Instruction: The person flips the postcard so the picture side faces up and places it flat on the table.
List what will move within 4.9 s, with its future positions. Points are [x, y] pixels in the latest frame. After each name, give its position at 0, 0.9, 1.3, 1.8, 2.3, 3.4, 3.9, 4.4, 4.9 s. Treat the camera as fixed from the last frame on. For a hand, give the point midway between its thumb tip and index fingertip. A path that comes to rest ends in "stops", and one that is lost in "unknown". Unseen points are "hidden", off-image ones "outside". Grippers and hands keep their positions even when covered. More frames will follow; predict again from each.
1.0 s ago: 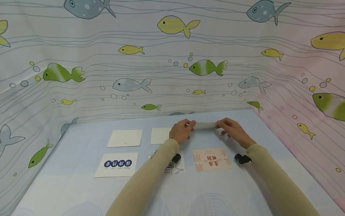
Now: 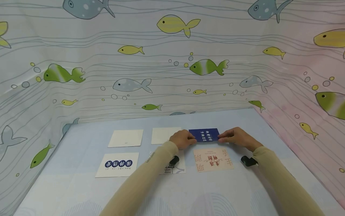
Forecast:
left hand: [193, 141] [193, 140] [193, 140] [192, 138] [191, 138] [154, 132] [151, 134] stops
right hand: [216, 139] [215, 137] [215, 137] [216, 137] [216, 137] [209, 131] [192, 131] [177, 131] [174, 133]

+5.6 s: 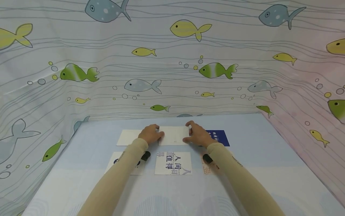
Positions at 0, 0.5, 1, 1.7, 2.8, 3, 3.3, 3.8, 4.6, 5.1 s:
left hand: [158, 131] [157, 130] [157, 130] [158, 128] [158, 138] [158, 142] [158, 146] [159, 145] stops
right hand: [181, 133] [183, 130] [184, 130] [183, 129] [183, 136] [183, 140] [183, 144] stops

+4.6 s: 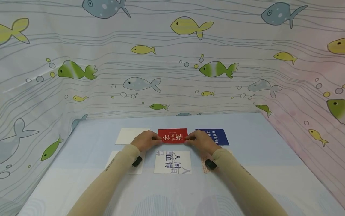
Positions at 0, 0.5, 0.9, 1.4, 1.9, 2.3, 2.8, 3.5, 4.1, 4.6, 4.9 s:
left hand: [158, 142] [157, 142] [155, 139] [121, 133] [119, 130] [121, 133] [121, 133] [121, 133] [119, 131] stops
right hand: [182, 142] [183, 142] [183, 142] [181, 140] [169, 136] [153, 134] [143, 133] [142, 134] [143, 133] stops

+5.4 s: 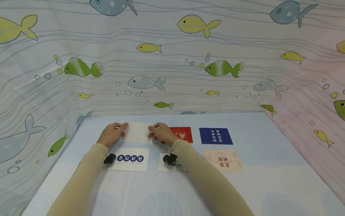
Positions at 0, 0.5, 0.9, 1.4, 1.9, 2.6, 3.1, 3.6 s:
left hand: [122, 127] [118, 127] [118, 127] [119, 128] [118, 137] [121, 142] [121, 139] [121, 139]
right hand: [147, 129] [144, 129] [144, 128] [144, 129] [144, 138] [144, 144] [145, 141] [145, 140]

